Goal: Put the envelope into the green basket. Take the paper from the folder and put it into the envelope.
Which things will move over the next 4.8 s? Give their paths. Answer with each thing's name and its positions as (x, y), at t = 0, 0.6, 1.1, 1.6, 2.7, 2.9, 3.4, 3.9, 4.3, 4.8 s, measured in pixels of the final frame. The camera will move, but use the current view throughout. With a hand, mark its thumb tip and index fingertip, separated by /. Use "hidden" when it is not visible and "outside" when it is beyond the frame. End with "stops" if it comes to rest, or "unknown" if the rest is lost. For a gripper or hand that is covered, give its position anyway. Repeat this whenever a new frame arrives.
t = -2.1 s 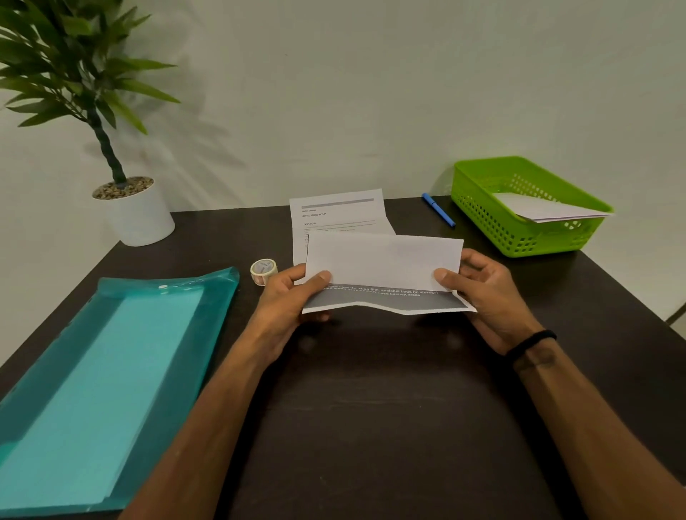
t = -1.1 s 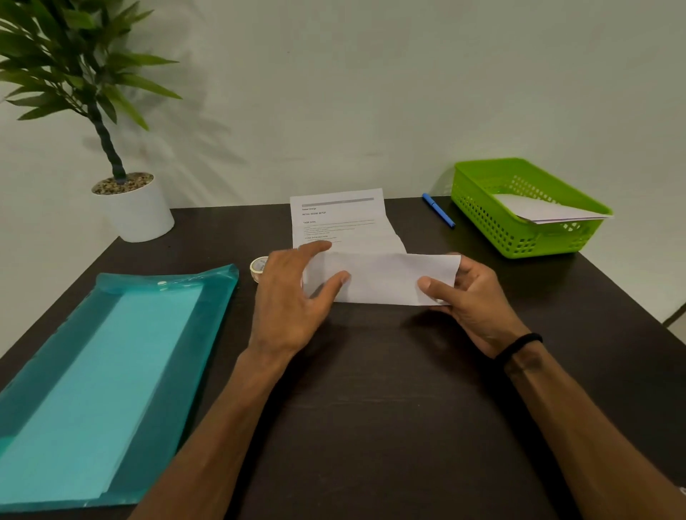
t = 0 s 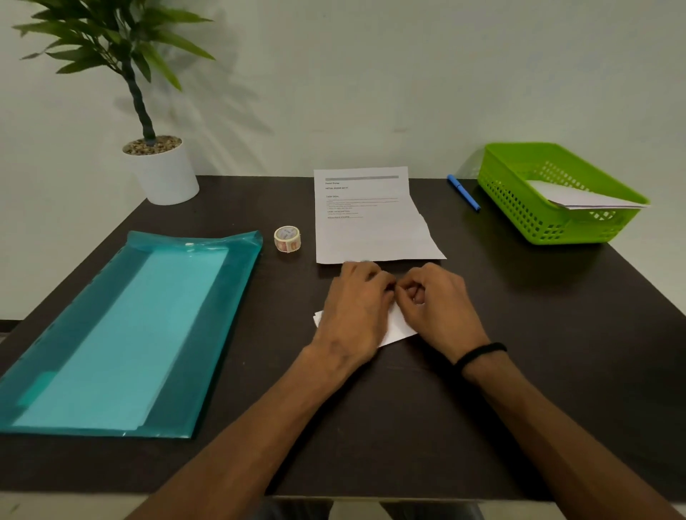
folded white letter: (394, 324) (393, 318) (350, 329) stops
teal plastic folder: (134, 332) (134, 332) (132, 340) (144, 338) (146, 343) (149, 343) (147, 342) (154, 344) stops
left hand: (389, 290)/(391, 280) (341, 362)/(326, 315) (174, 296)/(164, 278) (164, 293)/(157, 272) (161, 294)/(158, 280) stops
right hand: (398, 288)/(400, 293) (444, 276)/(434, 284) (199, 276)/(208, 277) (210, 244)/(206, 245) (211, 249)/(220, 236) (221, 252)/(227, 245) (218, 252)/(219, 234) (227, 252)/(241, 245) (235, 252)/(237, 249) (230, 254)/(228, 250)

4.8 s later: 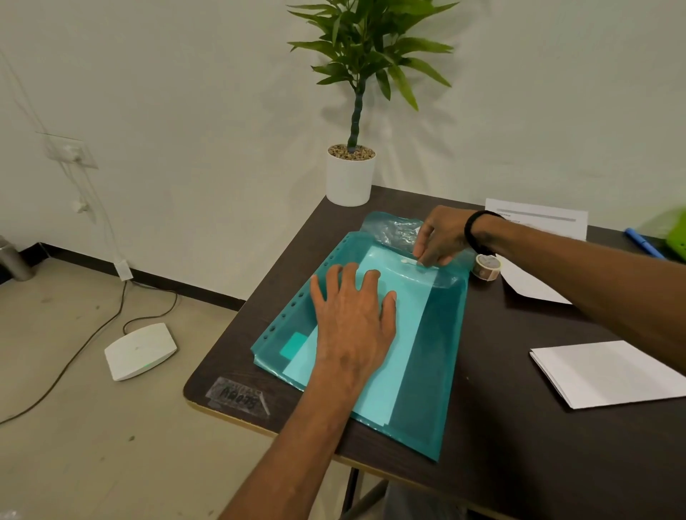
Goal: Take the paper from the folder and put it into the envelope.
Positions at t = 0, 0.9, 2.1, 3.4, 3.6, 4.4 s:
long white envelope: hidden (394, 298) (682, 197) (622, 367) (620, 374) (608, 386)
left hand: (389, 292)/(374, 277) (387, 287)/(374, 275) (546, 264)/(490, 238) (571, 269)/(569, 248) (569, 274)/(566, 255) (561, 258)/(559, 255)
right hand: (424, 265)/(421, 261) (416, 255)/(415, 251) outside (639, 282)/(636, 254) (632, 288)/(626, 265) (622, 300)/(615, 271)

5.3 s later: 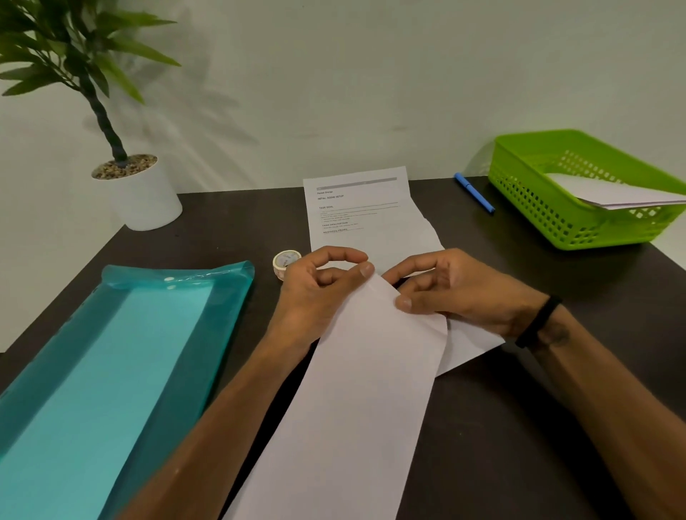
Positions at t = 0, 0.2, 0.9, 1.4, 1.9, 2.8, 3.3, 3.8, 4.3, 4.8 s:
folded white letter: (463, 343) (463, 343) (463, 343) (463, 343) (463, 343) (463, 343) (463, 343) (463, 343) (423, 405) (538, 359)
long white envelope: (354, 397) (351, 411) (316, 360) (288, 334) (283, 343) (328, 304) (317, 286) (238, 307) (147, 349) (139, 337)
left hand: (368, 264)/(363, 255) (378, 270)/(372, 261) (358, 276)/(354, 269) (336, 260)/(346, 259) (324, 282)/(317, 236) (373, 357)/(376, 236) (320, 348)/(321, 217) (232, 380)/(241, 240) (152, 427)/(148, 274) (158, 412)/(144, 267)
right hand: (401, 305)/(385, 284) (403, 316)/(378, 284) (419, 283)/(400, 245) (368, 301)/(357, 271) (382, 290)/(357, 288) (375, 298)/(365, 258) (384, 276)/(389, 259) (433, 315)/(445, 281) (449, 372)/(454, 332) (546, 313)/(545, 291)

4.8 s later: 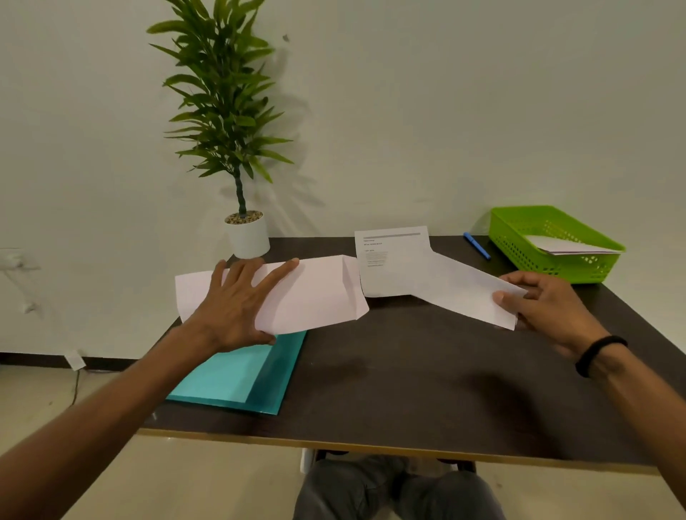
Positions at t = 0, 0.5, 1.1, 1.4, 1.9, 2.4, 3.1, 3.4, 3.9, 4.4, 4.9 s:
folded white letter: (466, 289) (433, 293) (424, 288) (419, 284) (423, 281) hidden hidden hidden hidden hidden hidden
long white envelope: (281, 297) (300, 291) (315, 294) (325, 292) (340, 299) (355, 298) (373, 307) (423, 368) (442, 364) (446, 363) (441, 362)
left hand: (281, 341)/(290, 261) (303, 333)/(308, 253) (319, 336)/(322, 254) (333, 333)/(332, 252) (348, 341)/(350, 259) (370, 341)/(364, 257) (405, 344)/(376, 265) (409, 302)/(370, 270) (401, 287)/(403, 281) (406, 286)/(408, 286) (403, 284)/(403, 273)
right hand: (495, 297)/(494, 286) (462, 298)/(461, 288) (438, 280)/(457, 262) (423, 273)/(440, 269) (428, 284)/(438, 275) (425, 284)/(420, 277) (430, 299)/(441, 274) (425, 297)/(431, 282) (423, 292)/(418, 281) (414, 288)/(417, 284) (418, 288)/(421, 280)

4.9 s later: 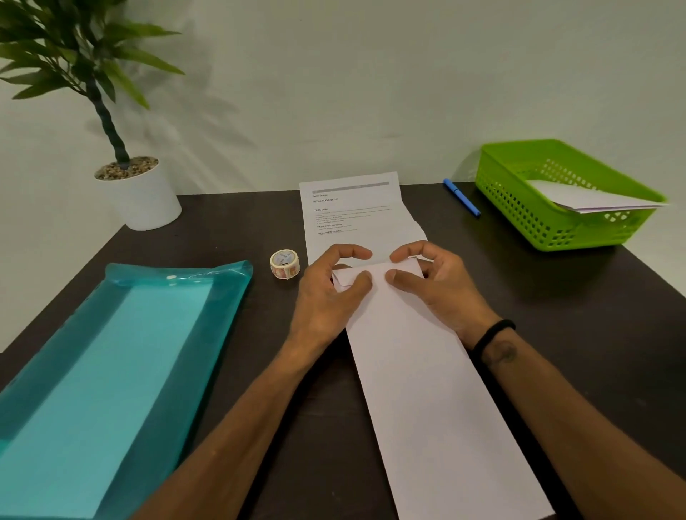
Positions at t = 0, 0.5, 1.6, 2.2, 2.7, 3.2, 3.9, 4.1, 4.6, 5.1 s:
long white envelope: (423, 386) (418, 382) (415, 388) (416, 388) (416, 365) (423, 304) (377, 354) (400, 363) (389, 365) (389, 365)
left hand: (368, 269)/(367, 253) (348, 263)/(357, 243) (348, 267)/(354, 237) (368, 266)/(366, 244) (328, 252)/(332, 232) (268, 244)/(283, 242) (313, 302)/(318, 307) (365, 361)/(356, 323) (367, 364)/(345, 313) (343, 366)/(298, 320)
right hand: (388, 273)/(393, 260) (409, 268)/(400, 257) (401, 271)/(393, 256) (388, 263)/(389, 257) (398, 251)/(393, 246) (430, 296)/(409, 275) (407, 367)/(380, 355) (373, 413)/(371, 364) (379, 369)/(393, 319) (436, 356)/(461, 309)

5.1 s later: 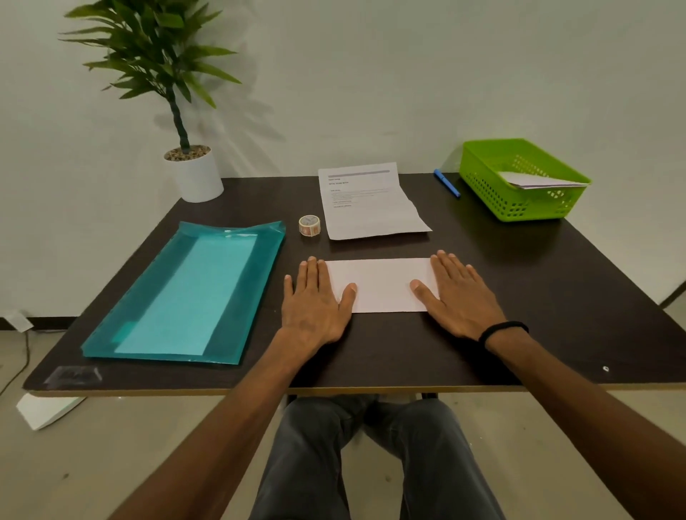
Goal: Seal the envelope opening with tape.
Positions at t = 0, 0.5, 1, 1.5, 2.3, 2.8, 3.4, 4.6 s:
small patterned tape roll: (309, 225) (311, 226) (363, 206) (375, 213) (381, 208) (377, 211) stops
left hand: (353, 285)/(321, 259) (307, 236)/(302, 219) (364, 193)/(364, 203) (369, 221)/(376, 213) (372, 215)/(362, 208) (365, 212)/(359, 202) (367, 220)/(360, 216) (366, 217)/(361, 211)
right hand: (417, 280)/(437, 254) (436, 246)/(444, 234) (358, 227)/(373, 192) (372, 224)/(383, 200) (378, 221)/(386, 204) (376, 224)/(381, 210) stops

